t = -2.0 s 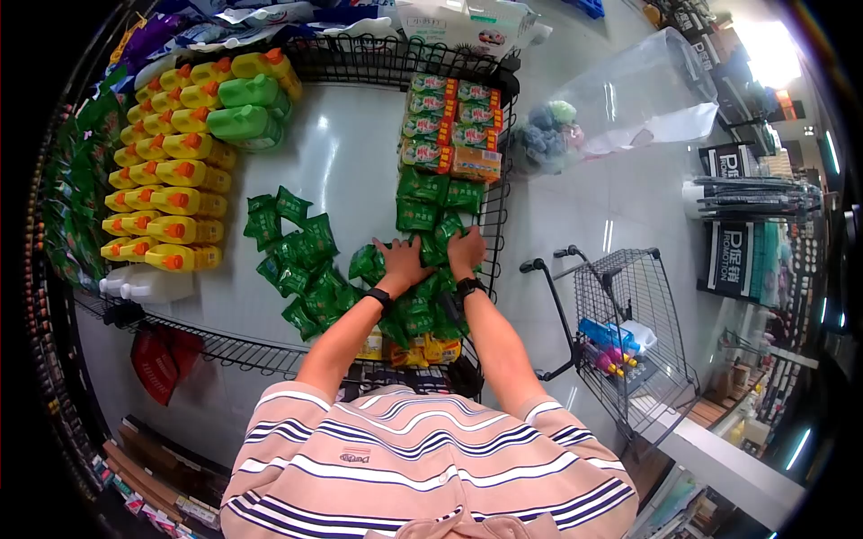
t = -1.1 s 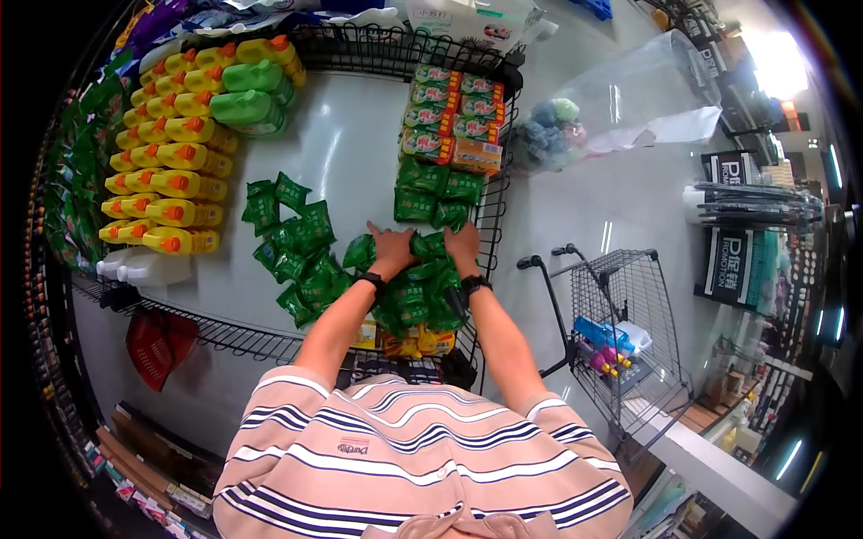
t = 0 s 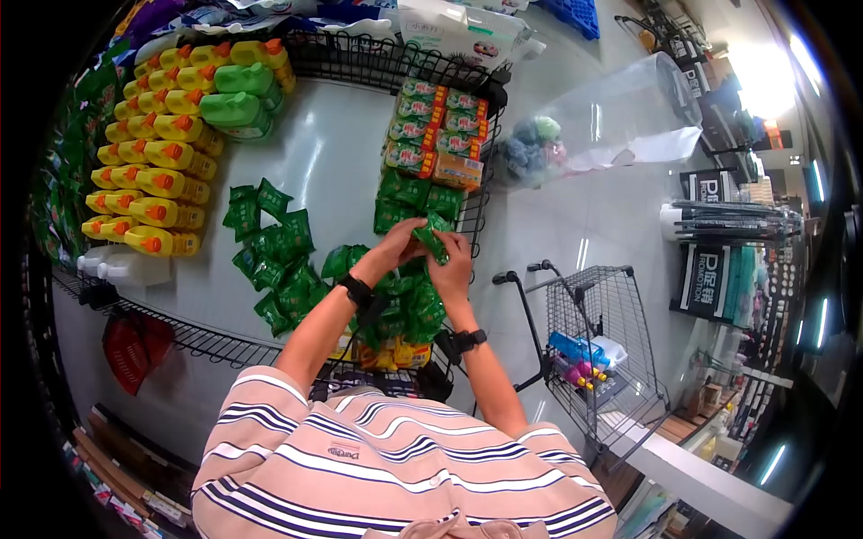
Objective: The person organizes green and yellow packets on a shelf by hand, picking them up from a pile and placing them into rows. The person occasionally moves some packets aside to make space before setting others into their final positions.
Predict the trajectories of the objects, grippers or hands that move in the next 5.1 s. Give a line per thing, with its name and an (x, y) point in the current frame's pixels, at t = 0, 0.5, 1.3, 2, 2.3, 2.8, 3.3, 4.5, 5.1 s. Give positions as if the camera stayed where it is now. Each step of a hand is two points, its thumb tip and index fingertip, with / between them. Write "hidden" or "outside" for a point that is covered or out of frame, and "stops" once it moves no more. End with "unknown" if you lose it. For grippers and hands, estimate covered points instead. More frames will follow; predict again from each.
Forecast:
green packet: (430, 240) (439, 224) stops
green packet: hidden hidden hidden hidden hidden (413, 256) (431, 259) (431, 259) (435, 253)
left hand: (422, 218)/(426, 218) (417, 207)/(411, 207) (436, 246)/(432, 222) (351, 271)/(341, 253) (337, 269)/(332, 264) (387, 247)/(378, 224) (360, 274)/(348, 245) (383, 218)/(368, 206) (396, 236)/(392, 208)
right hand: (434, 246)/(439, 228) (443, 223)/(441, 223) (440, 218)/(444, 231) (365, 268)/(383, 243) (357, 291)/(372, 262) (434, 251)/(432, 253) (394, 245)/(408, 235) (411, 309)/(407, 286) (421, 257)/(456, 249)

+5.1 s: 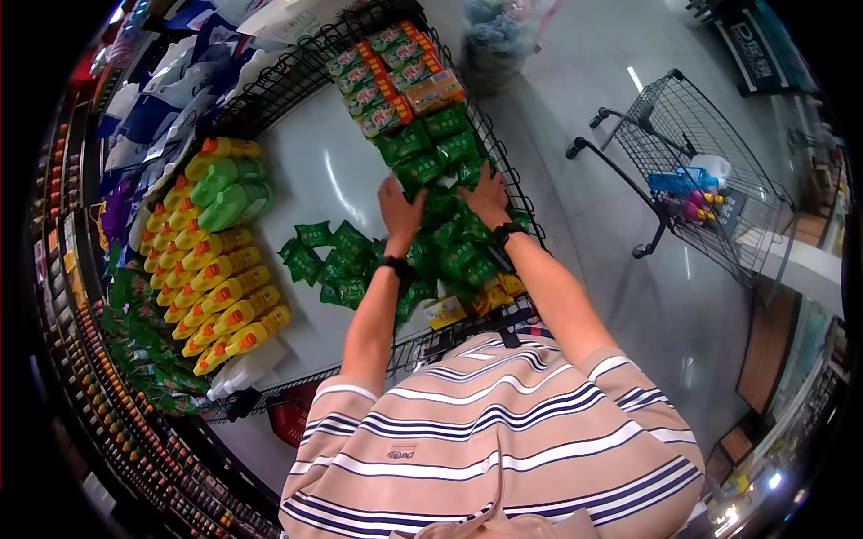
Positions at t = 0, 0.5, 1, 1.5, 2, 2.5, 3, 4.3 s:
bunch of green packets: (456, 252) (456, 252) (456, 252) (456, 252) (456, 252) (461, 259) (442, 273) (343, 324)
left hand: (422, 187)/(399, 168) (430, 218)/(418, 191) (415, 202)/(401, 197) (422, 190)/(402, 183) (415, 194)/(396, 195) (432, 250)/(417, 238) (410, 277)/(396, 263) (425, 313)/(409, 284)
right hand: (462, 187)/(489, 158) (469, 182)/(495, 168) (469, 188)/(484, 176) (461, 194)/(497, 175) (460, 188)/(466, 183) (459, 230)/(485, 205) (414, 244)/(425, 238) (437, 289)/(438, 248)

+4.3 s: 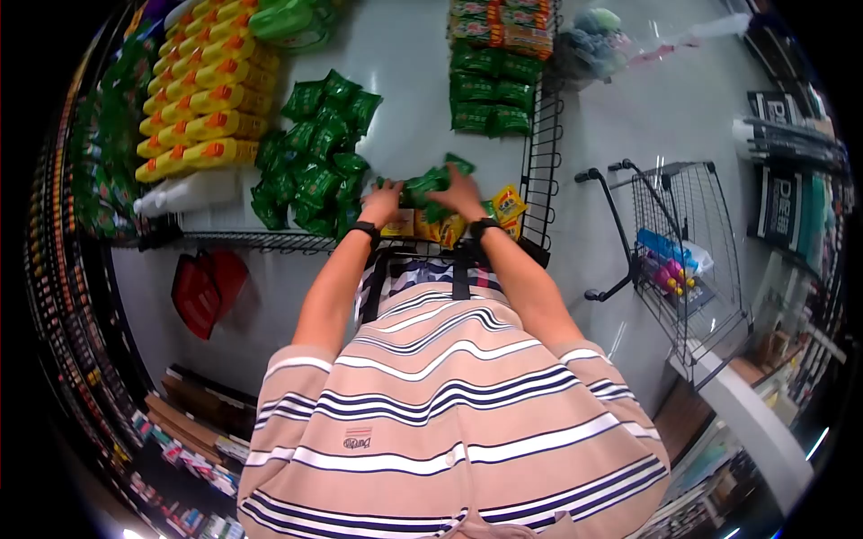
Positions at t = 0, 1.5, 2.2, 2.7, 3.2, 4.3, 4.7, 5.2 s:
green packet: (454, 168) (507, 148) stops
green packet: (423, 186) (463, 156) (497, 152) (507, 150) stops
green packet: hidden (419, 160) (419, 160) (419, 160) (414, 161) (409, 165) (446, 146) (508, 86)
left hand: (400, 215)/(402, 180) (463, 150)/(452, 133) (503, 157)/(496, 134) (458, 147)/(446, 128) (406, 178)/(396, 158) (404, 171)/(393, 154) (445, 146)/(436, 134) (496, 87)/(486, 83)
right hand: (429, 195)/(449, 161) (496, 166)/(503, 154) (514, 150)/(521, 149) (510, 157)/(504, 162) (411, 168)/(420, 170) (455, 152)/(458, 144) (437, 171)/(437, 160) (528, 94)/(521, 91)

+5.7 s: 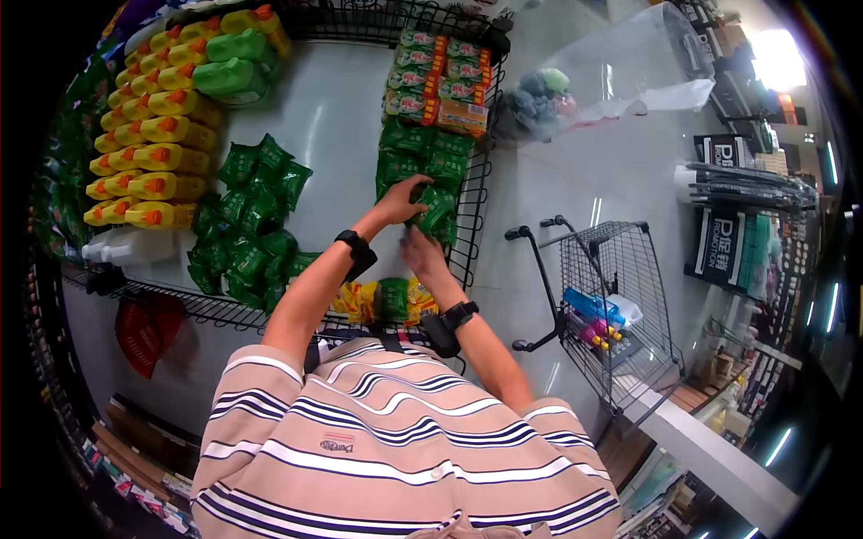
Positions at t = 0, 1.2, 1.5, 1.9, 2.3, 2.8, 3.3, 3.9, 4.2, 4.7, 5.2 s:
green packet: (305, 264) (305, 264) (305, 264) (305, 264) (321, 260) (433, 229) (439, 228) (440, 229) (437, 232) (439, 240) (427, 224)
left hand: (427, 202)/(431, 175) (390, 190)/(383, 193) (392, 191)/(383, 192) (332, 247)/(330, 226) (322, 264)/(320, 250) (437, 218)/(434, 211) (423, 223)/(424, 209) (423, 229)/(419, 213) (419, 235)/(417, 221) (417, 244)/(412, 229) (422, 219)/(420, 213)
right hand: (412, 228)/(410, 223) (437, 201)/(459, 189) (417, 207)/(429, 188) (423, 225)/(422, 209) (379, 265)/(386, 252) (430, 242)/(428, 239) (433, 233)/(432, 233) (439, 225)/(428, 229) (436, 229)/(428, 227) (433, 247)/(440, 243) (438, 227)/(460, 219)

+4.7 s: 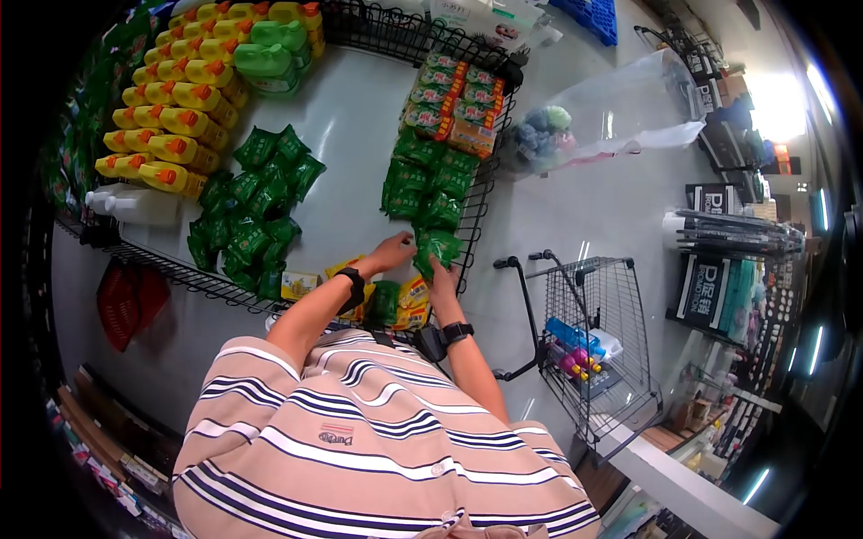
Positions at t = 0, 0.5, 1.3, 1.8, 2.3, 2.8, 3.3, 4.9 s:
green packet: (437, 248) (428, 231) (443, 234) (439, 232) stops
green packet: hidden hidden hidden hidden hidden hidden (268, 200) (408, 204)
left hand: (417, 248)/(412, 235) (425, 225)/(422, 220) (441, 223)/(422, 216) (437, 198)/(428, 190) (330, 195)/(327, 183) (239, 190)/(234, 178) (263, 217)/(256, 187) (358, 202)/(360, 195)
right hand: (432, 252)/(437, 251) (438, 234)/(459, 230) (448, 235)/(438, 237) (440, 232)/(434, 230) (435, 256)/(420, 262) (301, 211)/(305, 215) (266, 189)/(287, 190) (413, 207)/(410, 206)

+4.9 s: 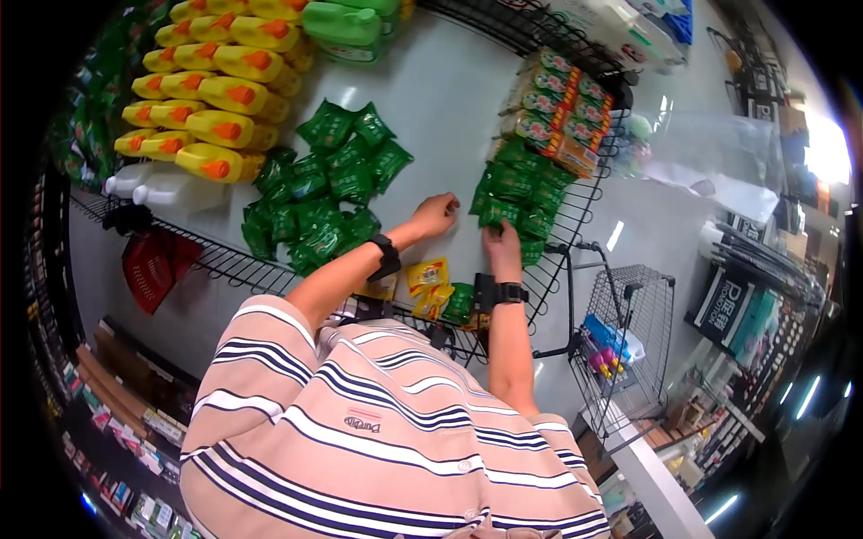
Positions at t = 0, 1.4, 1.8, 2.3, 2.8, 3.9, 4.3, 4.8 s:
green packet: (349, 181) (377, 168) (486, 253) (476, 233) (480, 229) (485, 230) (485, 233) hidden
green packet: hidden hidden (402, 223) (402, 223) (402, 223) (402, 223) (412, 229) (492, 242)
left hand: (454, 211)/(455, 201) (363, 172)/(369, 148) (471, 258)/(490, 238) (466, 248)/(465, 219) (499, 225)/(481, 207) (474, 229)/(470, 209) (412, 219)/(393, 203) (479, 239)/(469, 230)
right hand: (505, 217)/(500, 214) (453, 233)/(444, 230) (502, 252)/(483, 239) (495, 240)/(491, 240) (493, 246)/(492, 245) (484, 235)/(475, 232) (443, 234)/(435, 234) (493, 248)/(504, 246)

